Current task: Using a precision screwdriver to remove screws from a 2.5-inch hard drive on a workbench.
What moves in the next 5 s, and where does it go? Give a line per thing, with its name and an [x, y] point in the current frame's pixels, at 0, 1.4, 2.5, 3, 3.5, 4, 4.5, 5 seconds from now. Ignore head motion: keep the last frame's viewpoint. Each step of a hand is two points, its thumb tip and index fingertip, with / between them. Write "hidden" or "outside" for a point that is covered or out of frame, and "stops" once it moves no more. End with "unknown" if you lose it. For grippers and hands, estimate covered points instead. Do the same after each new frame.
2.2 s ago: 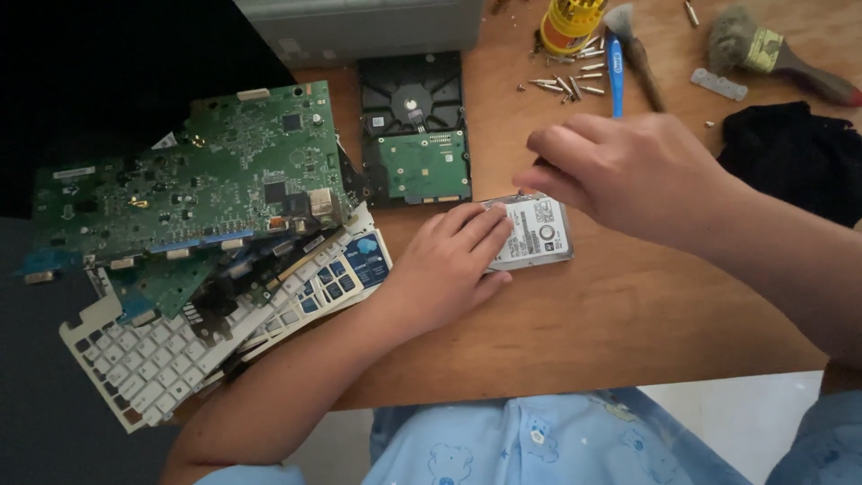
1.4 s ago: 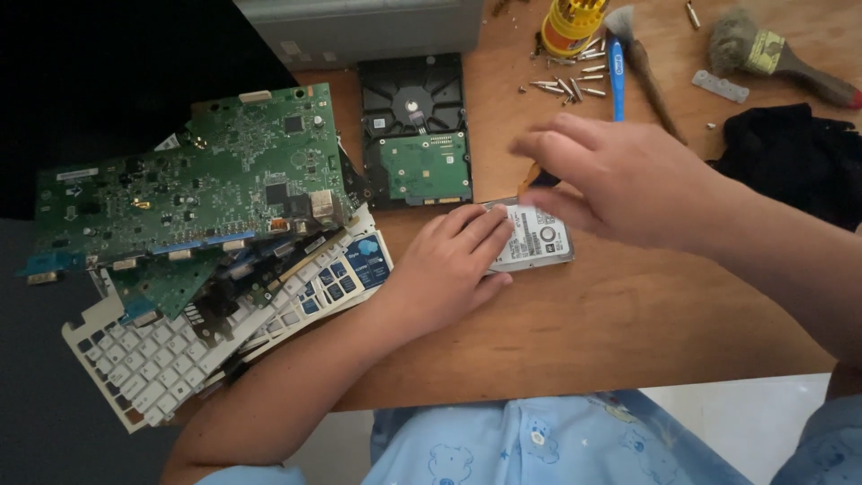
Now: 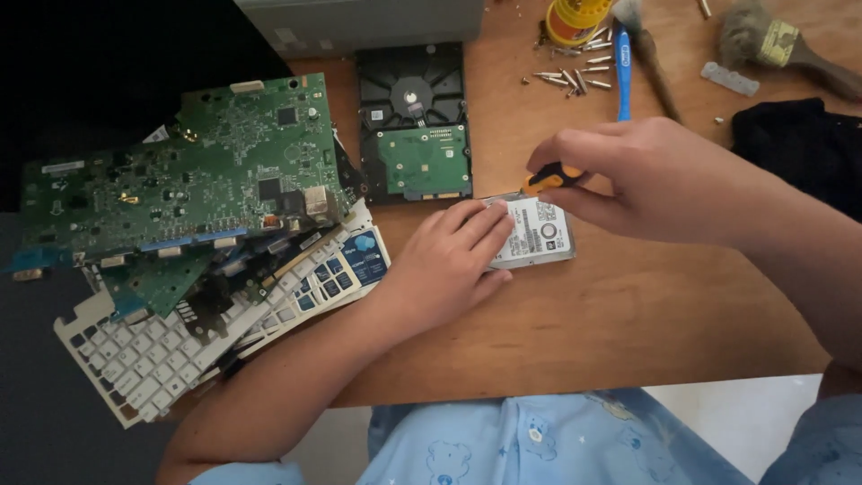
orange and black precision screwdriver: [550, 178] [710, 47] [705, 48] [701, 50] [699, 54] [703, 56] [708, 52] [708, 49]
left hand: [507, 274]/[508, 222] [512, 147]/[534, 152] [527, 142]/[538, 156] [546, 143]/[549, 163] [526, 233]/[527, 249] [514, 216]/[538, 208] [496, 168]/[518, 169] [498, 170]/[527, 176]
right hand: [555, 200]/[542, 171] [765, 0]/[744, 12] [756, 7]/[747, 11] [754, 9]/[730, 14] [755, 16]/[735, 20] [771, 18]/[745, 21] [765, 10]/[744, 14] [764, 5]/[743, 14]

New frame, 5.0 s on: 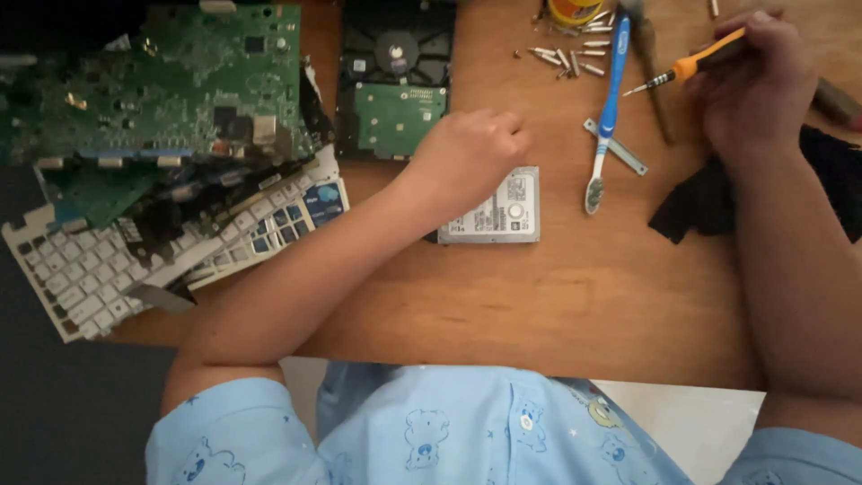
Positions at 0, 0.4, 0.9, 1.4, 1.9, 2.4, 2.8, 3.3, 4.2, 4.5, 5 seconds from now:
orange and black precision screwdriver: [692, 63] [691, 66] [688, 66] [686, 68] [686, 69] [685, 69] [582, 173] [548, 199] [558, 197] [550, 200] [549, 200]
left hand: [465, 155]/[490, 165] [481, 167]/[496, 181] [478, 220]/[476, 242] [468, 228]/[475, 242] [464, 232]/[475, 241] [470, 227]/[471, 246] [474, 231]/[473, 244] [482, 231]/[476, 240] [480, 234]/[478, 242] [482, 231]/[477, 241] [482, 226]/[472, 243]
right hand: [752, 25]/[732, 31] [754, 25]/[734, 31] [748, 33]/[735, 40] [752, 33]/[738, 39] [747, 35]/[745, 36] [749, 34]/[724, 50] [594, 144]/[587, 141] [554, 180]/[554, 180] [563, 173]/[565, 175] [550, 183]/[552, 184] [550, 183]/[551, 183]

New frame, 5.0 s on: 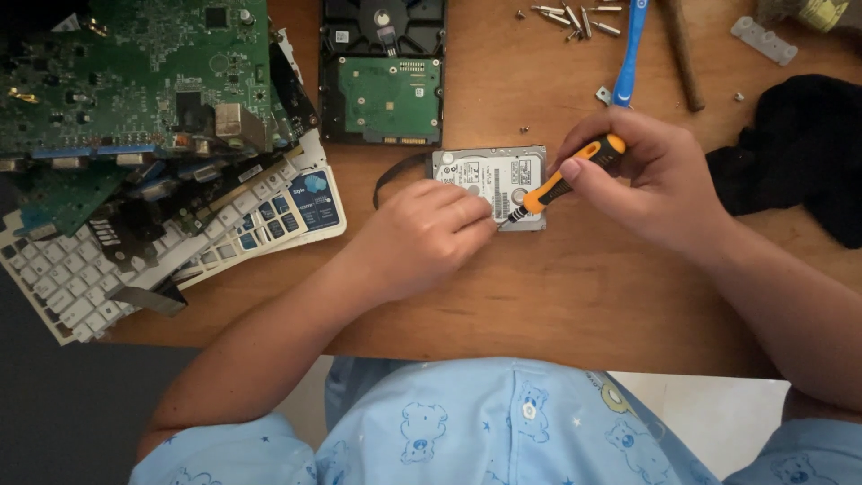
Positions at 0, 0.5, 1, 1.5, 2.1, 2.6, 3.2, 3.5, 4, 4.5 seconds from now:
orange and black precision screwdriver: [560, 182] [567, 182] [568, 189] [558, 201] [560, 207] [558, 214] [558, 218] [545, 226] [514, 244] [495, 234]
left hand: [485, 214]/[474, 232] [486, 221]/[484, 232] [481, 216]/[477, 230] [484, 216]/[466, 234] [476, 213]/[469, 232] [475, 214]/[469, 233] [474, 216]/[464, 239] [471, 221]/[462, 239] [432, 235]/[443, 237] [436, 249]/[453, 229]
right hand: [561, 163]/[562, 163] [567, 162]/[570, 162] [569, 173]/[574, 169] [563, 190]/[567, 179] [563, 200]/[570, 185] [564, 205]/[568, 192] [560, 212]/[565, 198] [547, 241]/[547, 192] [556, 264]/[496, 206] [536, 265]/[484, 175]

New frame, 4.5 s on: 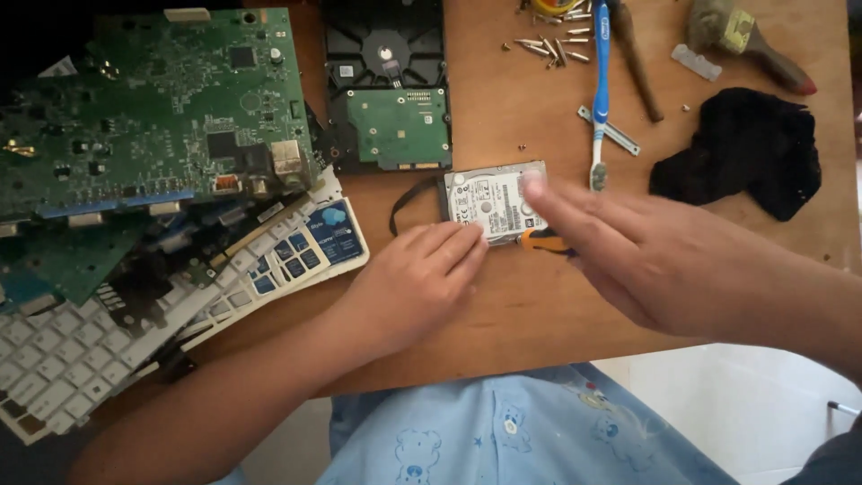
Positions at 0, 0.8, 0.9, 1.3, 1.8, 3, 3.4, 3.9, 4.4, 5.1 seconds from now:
orange and black precision screwdriver: [547, 241] [552, 248] [552, 244] [549, 248] [545, 238] [534, 244] [556, 258] [536, 239] [552, 240] [543, 244]
right hand: [584, 265]/[536, 189] [551, 281]/[555, 236] [566, 300]/[545, 210] [554, 283]/[553, 234] [562, 290]/[543, 211] [565, 327]/[516, 263] [544, 293]/[595, 256] [571, 287]/[536, 249] [571, 281]/[531, 211] [560, 284]/[545, 251]

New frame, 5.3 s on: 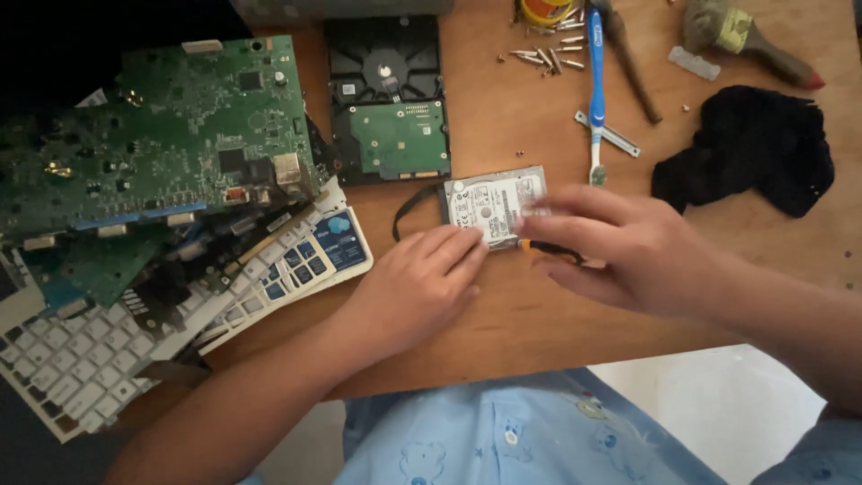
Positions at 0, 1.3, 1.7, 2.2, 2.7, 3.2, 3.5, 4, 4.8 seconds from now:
orange and black precision screwdriver: [548, 248] [577, 250] [552, 239] [572, 246] [618, 173] [733, 2] [719, 12] [719, 9] [708, 8]
silver 2.5-inch hard drive: [497, 209] [513, 209] stops
left hand: [474, 285]/[480, 247] [471, 277]/[475, 246] [474, 277]/[476, 249] [472, 274]/[478, 247] [478, 274]/[483, 250] [504, 181]/[520, 165] [505, 145]/[499, 150] [490, 149]/[499, 160] [508, 143]/[509, 151]
right hand: [543, 267]/[525, 231] [564, 280]/[595, 242] [581, 271]/[560, 240] [596, 266]/[567, 234] [619, 175]/[621, 159] outside outside outside outside

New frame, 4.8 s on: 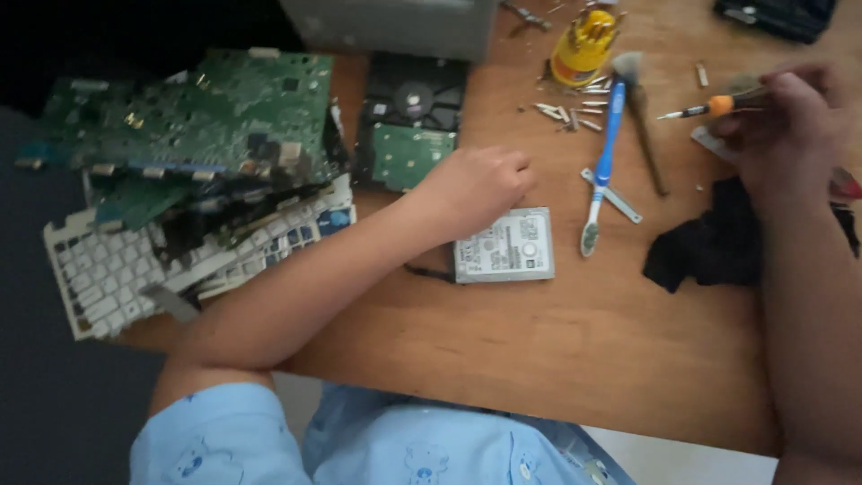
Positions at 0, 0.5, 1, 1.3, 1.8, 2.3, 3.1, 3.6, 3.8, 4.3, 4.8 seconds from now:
orange and black precision screwdriver: [730, 102] [736, 105] [744, 118] [744, 120] [747, 119] [746, 119] [743, 119] [674, 134] [539, 218] [496, 253] [487, 255]
left hand: [509, 188]/[507, 194] [455, 195]/[452, 198] [443, 209]/[442, 217] [440, 206]/[439, 221] [441, 210]/[437, 223] [443, 216]/[438, 226] stops
right hand: [770, 79]/[775, 85] [783, 89]/[770, 78] [753, 129]/[748, 121] [758, 128]/[750, 139] [742, 138]/[740, 124] [744, 128]/[748, 131] [782, 116]/[749, 127] [725, 115]/[725, 111] [553, 228]/[558, 204] [506, 283]/[512, 256] [501, 287]/[503, 265]

